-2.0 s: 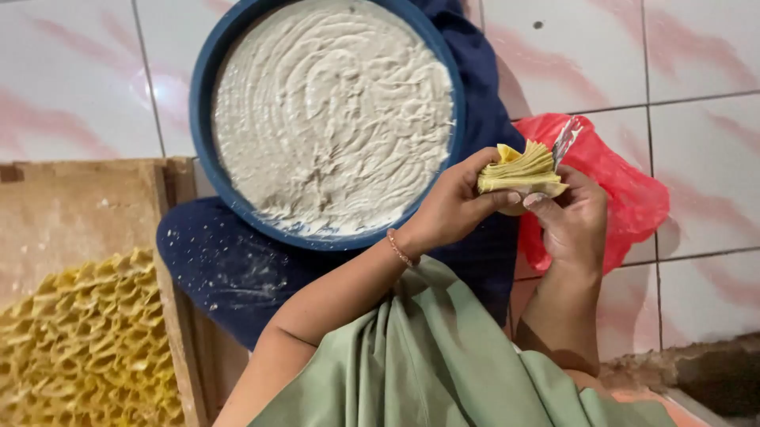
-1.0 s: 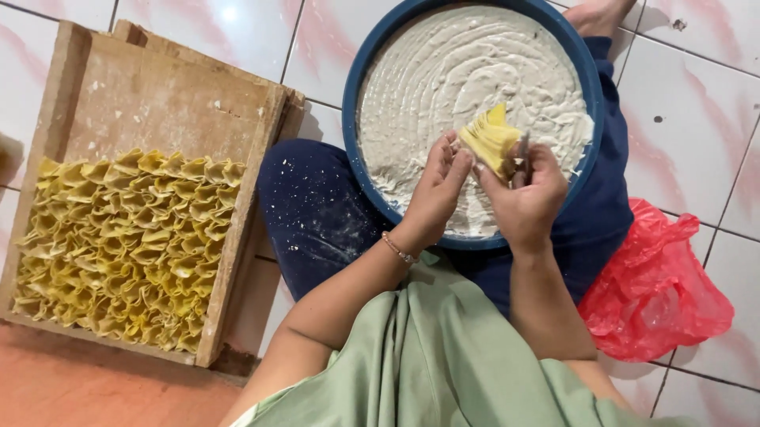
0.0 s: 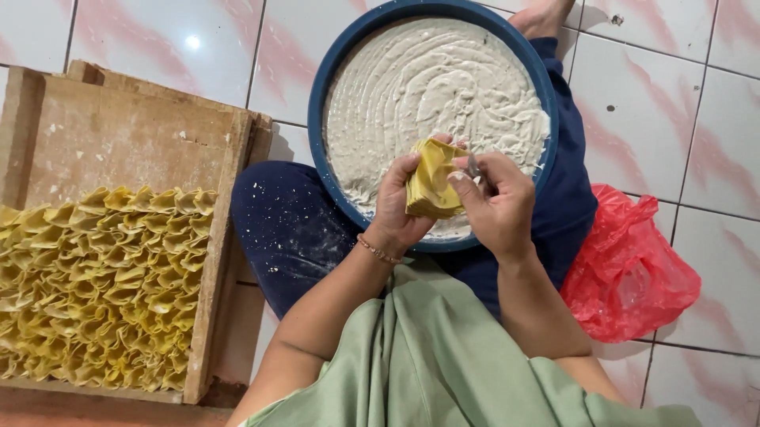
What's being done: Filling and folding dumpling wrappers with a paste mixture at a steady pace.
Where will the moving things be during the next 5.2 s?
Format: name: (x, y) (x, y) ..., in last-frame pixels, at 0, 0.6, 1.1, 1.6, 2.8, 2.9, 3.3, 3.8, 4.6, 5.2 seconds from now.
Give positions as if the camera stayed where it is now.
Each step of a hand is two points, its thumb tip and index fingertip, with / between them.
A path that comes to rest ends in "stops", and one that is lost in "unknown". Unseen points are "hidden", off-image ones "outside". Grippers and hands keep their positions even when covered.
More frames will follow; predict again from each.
stack of yellow wrappers: (436, 180) (439, 190) (443, 188) (446, 198) (449, 216) (449, 211) (439, 181) (420, 165) (418, 176) (347, 164)
metal fork: (474, 172) (465, 160) (486, 156) (465, 157) (466, 161) (469, 160) (481, 149) (457, 146) (456, 153) (439, 243)
left hand: (420, 153)/(449, 136) (424, 162)/(447, 155) (424, 161)/(456, 152) (428, 159)/(471, 154) (410, 157)/(474, 159) (403, 155)/(459, 153) (452, 181)/(443, 163) (413, 161)/(416, 146) (420, 190)/(420, 167) (344, 173)/(338, 151)
right hand: (454, 171)/(459, 162) (455, 163)/(453, 156) (475, 166)/(478, 159) (465, 164)/(464, 161) (438, 207)/(446, 176) (442, 200)/(455, 179) (440, 165)/(457, 160) (426, 169)/(436, 161) (428, 189)/(443, 175) (428, 247)/(430, 237)

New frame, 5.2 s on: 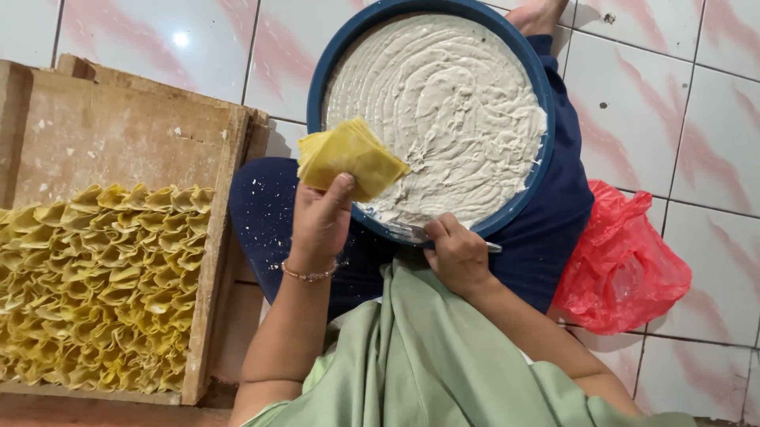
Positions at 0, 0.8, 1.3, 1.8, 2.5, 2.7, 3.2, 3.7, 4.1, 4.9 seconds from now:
stack of yellow wrappers: (350, 160) (455, 118) (467, 112) (491, 111) (407, 106) (385, 125) (321, 227) (314, 160) stops
metal fork: (439, 240) (454, 224) (437, 229) (428, 233) (442, 251) (445, 251) (458, 243) (451, 239) (448, 236) (451, 183)
blue basin of white paste: (431, 120) (426, 113) (431, 118) (431, 112) (439, 129) (440, 130) (442, 127) (440, 123) (441, 121) (425, 61)
wooden tray of folded dumplings: (107, 235) (107, 235) (107, 235) (107, 235) (107, 235) (107, 235) (107, 235) (107, 235) (90, 194) (93, 234)
left hand: (348, 169)/(342, 147) (450, 118)/(426, 99) (458, 111)/(431, 95) (467, 126)/(446, 107) (398, 120)/(383, 102) (381, 139)/(367, 125) (328, 234)/(319, 218) (273, 203)/(259, 196) (249, 160)/(256, 150) (256, 189)/(256, 173)
right hand: (428, 243)/(430, 234) (420, 232)/(425, 223) (417, 231)/(421, 226) (421, 239)/(427, 239) (440, 255)/(443, 250) (444, 251)/(445, 249) (433, 247)/(444, 236) (434, 239)/(439, 236) (441, 232)/(437, 232) (442, 184)/(440, 183)

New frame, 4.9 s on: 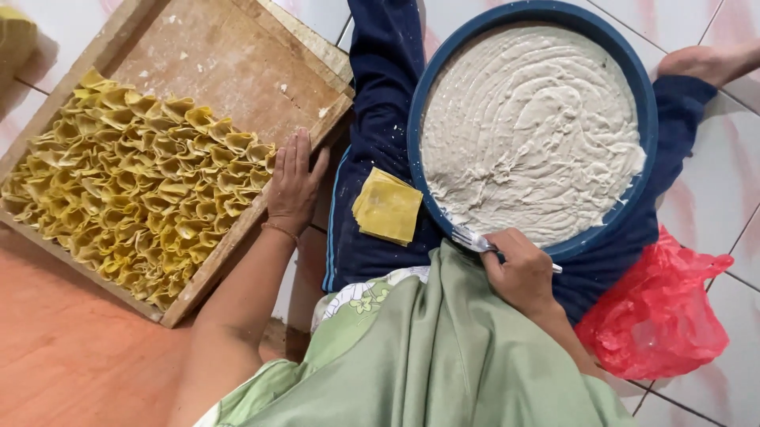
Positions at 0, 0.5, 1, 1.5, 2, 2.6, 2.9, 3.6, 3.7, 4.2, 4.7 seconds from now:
metal fork: (494, 248) (499, 247) (517, 227) (511, 227) (503, 217) (507, 213) (508, 215) (526, 230) (524, 229) (518, 226) (530, 224)
wooden tray of folded dumplings: (176, 145) (186, 137) (219, 132) stops
yellow dumpling wrapper: hidden hidden hidden (399, 188) (411, 177) (467, 193) (462, 194) (427, 168) (427, 170) (430, 172) (470, 216)
left hand: (319, 162)/(326, 148) (314, 163)/(314, 133) (402, 234)/(398, 232) (380, 177)/(384, 177) (401, 167)/(404, 162) (444, 168)/(467, 167) (439, 169)/(463, 170) (396, 147)/(421, 145) (396, 150)/(420, 149) (404, 152)/(426, 151) (449, 185)/(454, 203)
right hand: (485, 244)/(484, 243) (490, 243)/(490, 239) (522, 238)/(518, 223) (509, 228)/(505, 223) (504, 217)/(495, 207) (510, 219)/(507, 212) (510, 218)/(510, 216) (526, 234)/(526, 229) (525, 231)/(523, 228) (521, 229)/(519, 222) (538, 225)/(536, 228)

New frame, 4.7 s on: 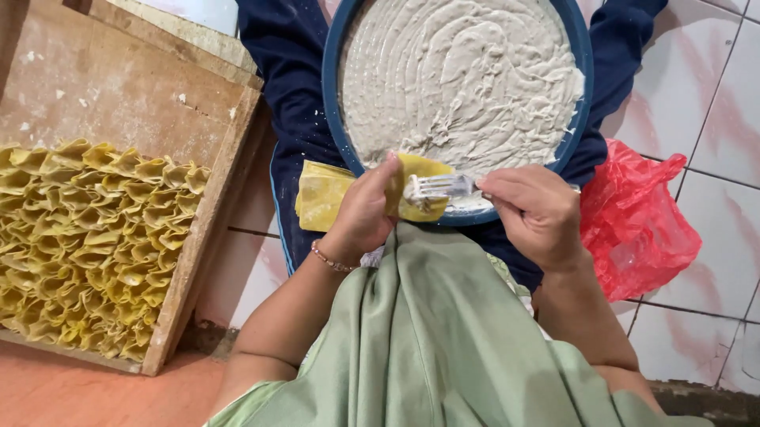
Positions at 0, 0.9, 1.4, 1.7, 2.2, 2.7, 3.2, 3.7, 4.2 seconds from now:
metal fork: (474, 185) (488, 200) (472, 197) (472, 201) (499, 188) (487, 199) (477, 202) (465, 205) (493, 186)
yellow dumpling wrapper: (419, 187) (423, 172) (433, 192) (434, 198) (443, 186) (445, 193) (440, 195) (435, 196) (442, 195)
left hand: (390, 160)/(400, 179) (395, 139)/(431, 136) (421, 166)/(451, 179) (427, 164)/(465, 178) (422, 167)/(450, 160) (437, 191)/(451, 166) (442, 193)/(447, 177) (434, 192)/(440, 173) (435, 195)/(443, 177)
right hand: (482, 184)/(480, 189) (458, 199)/(476, 198) (460, 178)/(454, 182) (457, 186)/(456, 182) (468, 175)/(473, 181) (451, 183)/(459, 187) (445, 188)/(448, 188) (438, 188)/(439, 188) (472, 183)/(471, 194)

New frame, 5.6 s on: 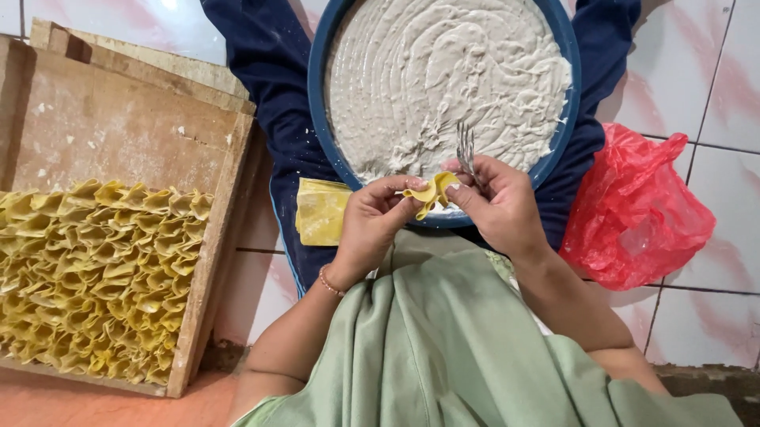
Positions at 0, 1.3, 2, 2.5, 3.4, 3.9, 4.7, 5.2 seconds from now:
metal fork: (468, 164) (451, 186) (447, 185) (451, 176) (462, 163) (467, 160) (478, 183) (477, 181)
yellow dumpling wrapper: (431, 193) (424, 179) (415, 184) (406, 177) (425, 185) (397, 180) (90, 186) (56, 174)
left hand: (426, 198)/(423, 184) (431, 211)/(436, 182) (410, 186)/(408, 166) (405, 184)/(399, 162) (424, 195)/(439, 194) (391, 184)/(400, 179) (94, 184)/(101, 185) (60, 175)/(66, 190)
right hand: (447, 185)/(448, 167) (432, 173)/(434, 179) (435, 184)/(433, 172) (436, 178)/(440, 167) (437, 185)/(440, 168) (455, 178)/(449, 163) (473, 193)/(464, 183) (473, 191)/(465, 182)

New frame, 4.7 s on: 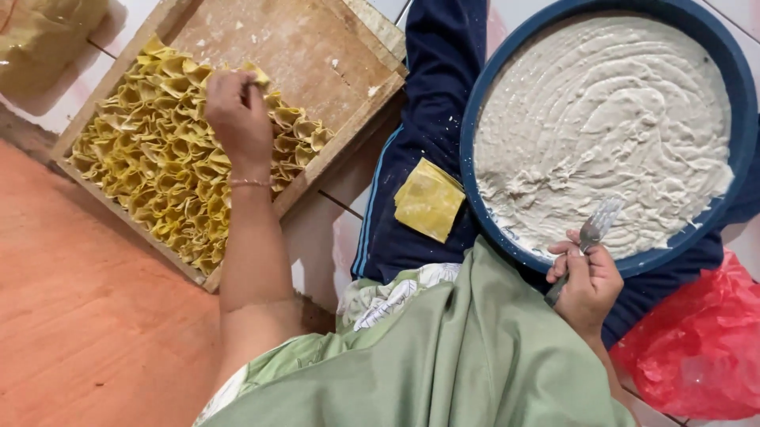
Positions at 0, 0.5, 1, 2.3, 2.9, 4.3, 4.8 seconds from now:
metal fork: (584, 243) (583, 241) (582, 240) (558, 241) (561, 234) (492, 205) (545, 223)
yellow dumpling wrapper: (253, 78) (214, 53) (215, 63) (248, 66) stops
yellow dumpling wrapper: hidden hidden hidden hidden (446, 193) (462, 202) (386, 153)
left hand: (252, 77)/(256, 81) (211, 54)/(213, 70) (216, 67)/(221, 82) (439, 223)/(435, 226) (442, 194)/(444, 196) (454, 197)/(455, 201) (356, 142)/(377, 132)
right hand: (574, 250)/(569, 236) (574, 248)/(570, 236) (572, 248)/(567, 236) (557, 245)/(561, 234) (562, 238)/(566, 232) (473, 219)/(495, 208) (547, 224)/(543, 213)

